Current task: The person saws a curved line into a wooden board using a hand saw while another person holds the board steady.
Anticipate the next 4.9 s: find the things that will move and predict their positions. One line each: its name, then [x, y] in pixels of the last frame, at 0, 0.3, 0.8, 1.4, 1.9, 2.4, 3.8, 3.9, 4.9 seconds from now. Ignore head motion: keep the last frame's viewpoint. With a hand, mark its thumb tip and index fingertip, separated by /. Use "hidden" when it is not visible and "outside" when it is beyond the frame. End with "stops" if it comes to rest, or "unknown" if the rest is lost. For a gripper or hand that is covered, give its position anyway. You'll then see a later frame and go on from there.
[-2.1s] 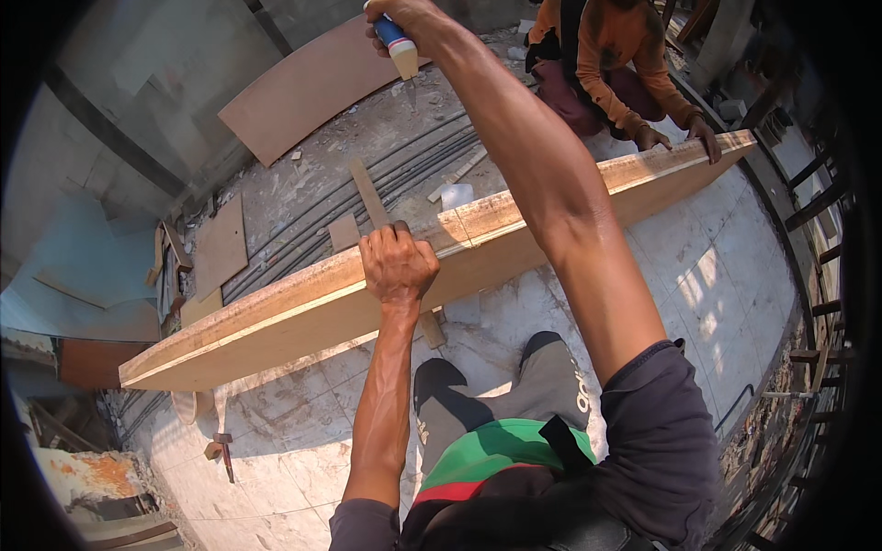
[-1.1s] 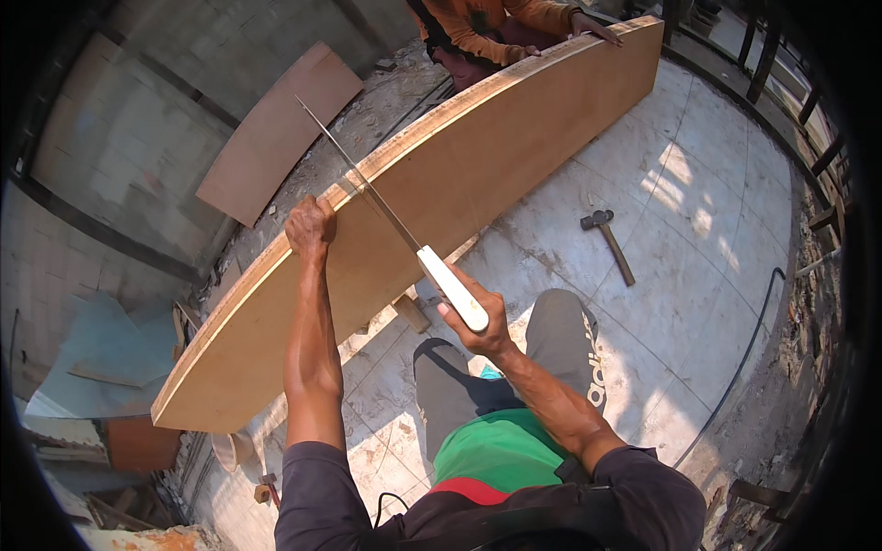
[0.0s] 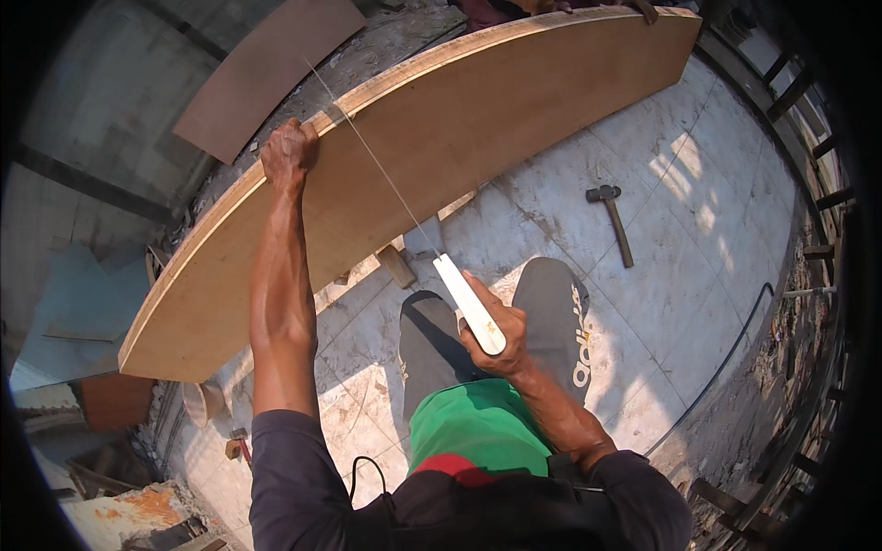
hand saw with stars-and-stripes handle: [416, 223] [412, 196] [414, 207] [425, 223] [399, 212] [433, 227] [431, 209] [413, 187] [430, 198]
long wooden board panel: [372, 158] [383, 157] [376, 158] [383, 160] [372, 166] [376, 168] [384, 160] [384, 165] [400, 156]
right hand: [468, 317]/[469, 264] [463, 300]/[463, 244] [471, 314]/[470, 257] [478, 334]/[480, 279] [464, 318]/[461, 257] [499, 338]/[497, 282] [485, 310]/[482, 254] [468, 288]/[465, 230] [457, 308]/[457, 251]

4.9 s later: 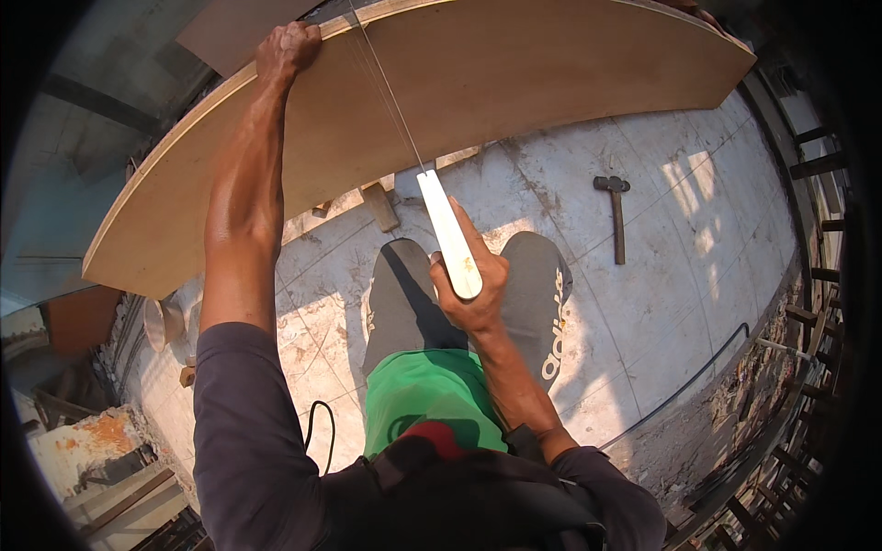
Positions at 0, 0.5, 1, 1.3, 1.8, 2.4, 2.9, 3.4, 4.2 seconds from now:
hand saw with stars-and-stripes handle: [409, 141] [358, 83] [348, 96] [351, 48] outside [397, 104] [363, 94] [388, 77] [301, 47]
long wooden board panel: [379, 90] [349, 85] [348, 81] [325, 110] [295, 136] [326, 111] [345, 97] [327, 108] [307, 123]
left hand: [269, 25]/[265, 29] [276, 27]/[273, 33] [277, 28]/[271, 36] [298, 40]/[291, 48] [323, 47]/[312, 52] [239, 88]/[230, 93] [228, 76]/[222, 87] [247, 61]/[240, 68] [236, 87]/[230, 92]
right hand: [419, 276]/[431, 209] [400, 187]/[408, 122] [384, 214]/[394, 141] [459, 76]/[451, 43] unknown

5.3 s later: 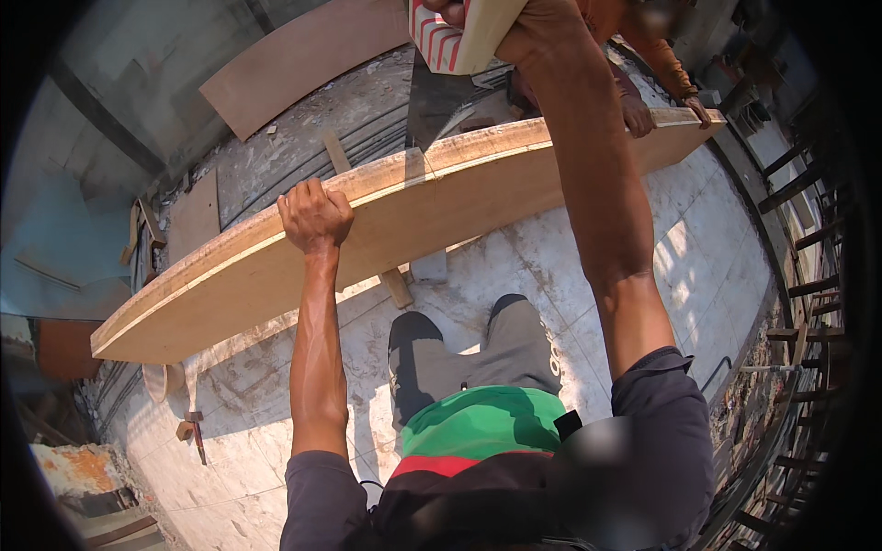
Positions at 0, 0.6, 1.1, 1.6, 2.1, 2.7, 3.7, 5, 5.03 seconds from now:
hand saw with stars-and-stripes handle: [437, 85] [492, 138] [468, 208] [423, 198] [410, 199] [600, 313] [562, 373] stops
long wooden board panel: [400, 214] [320, 246] [374, 228] [400, 216] [392, 219] [401, 215] [400, 196] [360, 243] [363, 242]
left hand: [325, 195]/[319, 196] [332, 196]/[322, 196] [332, 186]/[323, 186] [315, 187]/[305, 186] [318, 186]/[307, 184] [323, 178]/[310, 177] [325, 251]/[326, 208] [292, 280]/[278, 238] [292, 281]/[278, 238]
right hand: outside [567, 102]/[514, 24] [479, 325]/[491, 294] [448, 320]/[468, 281] [448, 303]/[458, 279] [590, 422]/[601, 400] [520, 172]/[493, 120] [448, 207]/[440, 144] [451, 209]/[449, 148]

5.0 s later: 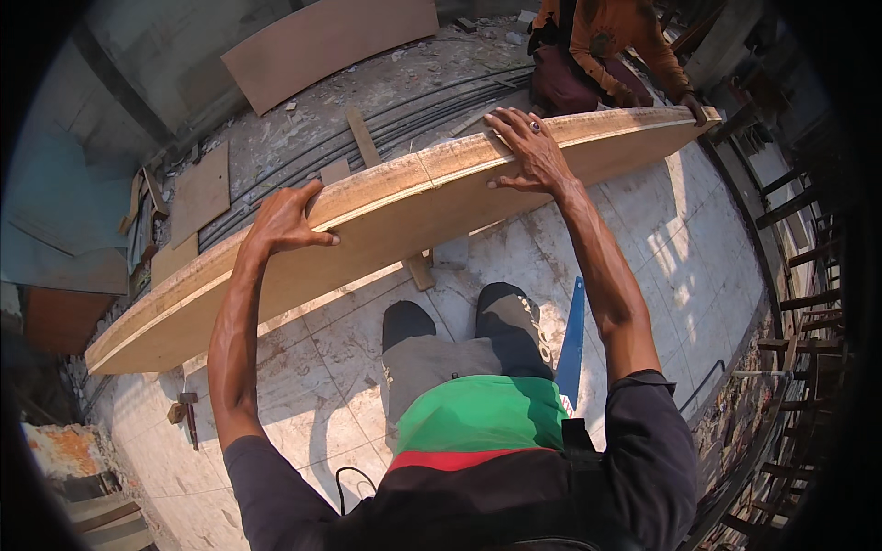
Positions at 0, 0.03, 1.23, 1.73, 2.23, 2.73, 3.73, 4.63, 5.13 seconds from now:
hand saw with stars-and-stripes handle: [569, 361] [569, 361] [569, 364] [625, 286] [462, 216] [434, 219] [482, 312] [469, 189] [471, 157]
long wooden board panel: [407, 207] [410, 205] [418, 201] [414, 210] [402, 212] [410, 208] [412, 201] [386, 215] [395, 208]
left hand: [330, 242]/[316, 197] [330, 242]/[316, 196] [355, 192]/[324, 171] [372, 177]/[345, 173] [362, 164]/[338, 159] [357, 166]/[339, 164] [347, 157]/[332, 154] [367, 167]/[354, 163] [369, 156]/[358, 153]
right hand: [493, 180]/[492, 118] [496, 183]/[501, 122] [563, 432]/[574, 422] [634, 404]/[627, 384] [506, 330]/[521, 283] [489, 337]/[505, 287] [529, 421]/[546, 382] [505, 290]/[507, 249] [524, 188]/[510, 173]

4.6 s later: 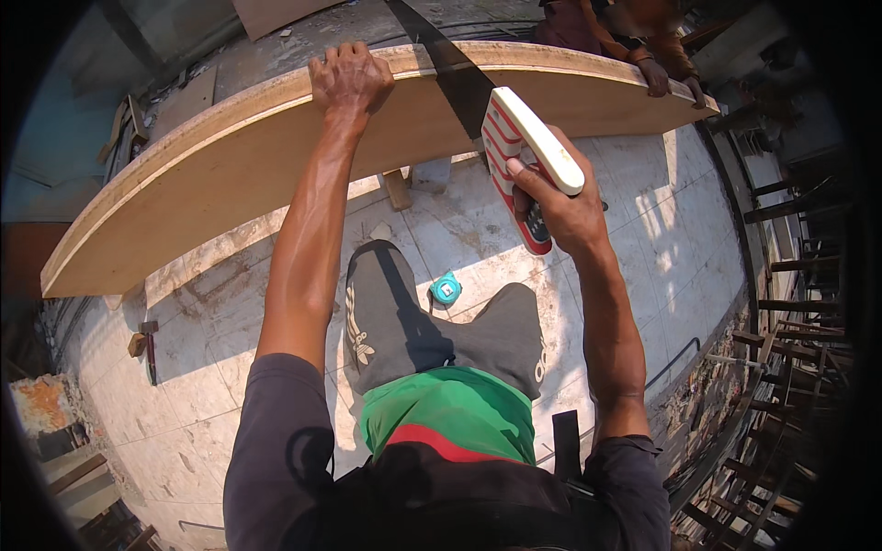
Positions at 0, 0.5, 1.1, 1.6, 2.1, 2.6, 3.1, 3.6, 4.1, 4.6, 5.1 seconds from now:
hand saw with stars-and-stripes handle: [475, 99] [479, 54] [449, 119] [494, 97] outside outside [492, 71] [480, 68] [469, 3] [450, 6] outside
long wooden board panel: [386, 110] [397, 104] [403, 111] [407, 112] [390, 107] [405, 106] [410, 106] [420, 98] [411, 107] [401, 109] [402, 104]
left hand: [376, 59]/[363, 57] [380, 49]/[369, 47] [356, 47]/[343, 48] [369, 57]/[359, 55] [379, 66]/[370, 61] [380, 67]/[373, 63] [372, 62]/[361, 62] [384, 72]/[362, 58] [372, 116]/[363, 83] [373, 91]/[358, 112] [379, 93]/[361, 115]
right hand: [510, 171]/[515, 135] [545, 58]/[530, 49] [456, 220]/[481, 173] [522, 168]/[554, 96] outside outside [526, 133]/[526, 85] [494, 169]/[516, 118] [499, 68]/[507, 34] [507, 61]/[510, 27] [489, 26]/[500, 7]

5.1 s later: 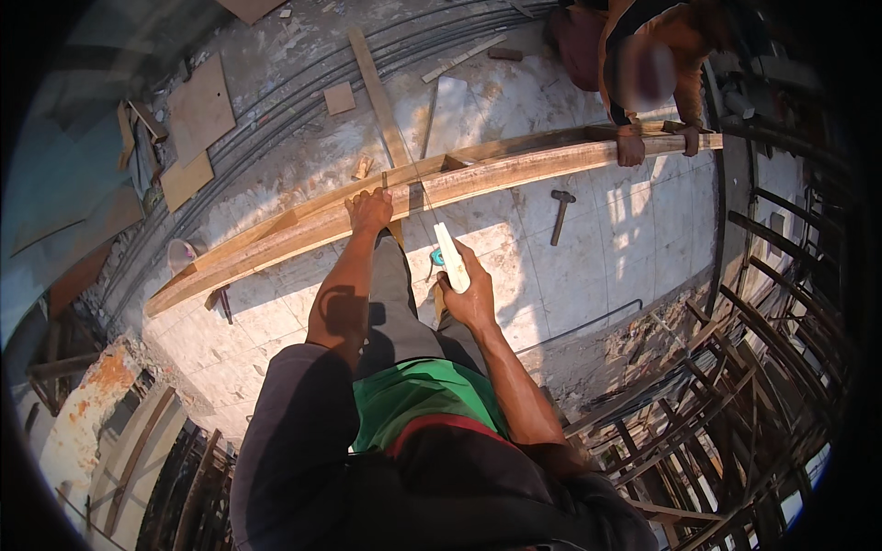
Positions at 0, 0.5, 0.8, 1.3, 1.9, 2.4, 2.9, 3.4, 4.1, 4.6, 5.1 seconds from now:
hand saw with stars-and-stripes handle: [431, 209] [430, 215] [444, 248] [428, 211] [434, 209] [452, 225] [439, 238] [490, 286] [432, 201] [437, 223] [444, 235]
long wooden board panel: [407, 190] [411, 192] [413, 188] [402, 195] [407, 192] [408, 192] [417, 193] [426, 195] [406, 190] stops
left hand: [390, 191]/[379, 193] [391, 187]/[384, 203] [383, 188]/[379, 200] [374, 201]/[369, 209] [374, 207]/[371, 214] [375, 209]/[372, 215] [371, 204]/[367, 214] [373, 202]/[369, 209] [384, 200]/[382, 209] stops
right hand: [443, 275]/[455, 240] [448, 288]/[459, 249] [475, 357]/[484, 305] [453, 297]/[461, 250] [461, 280]/[464, 239] [499, 290]/[497, 255] [457, 325]/[467, 276] [514, 419]/[530, 371] [457, 278]/[464, 240] [463, 303]/[469, 260] [468, 322]/[475, 277]

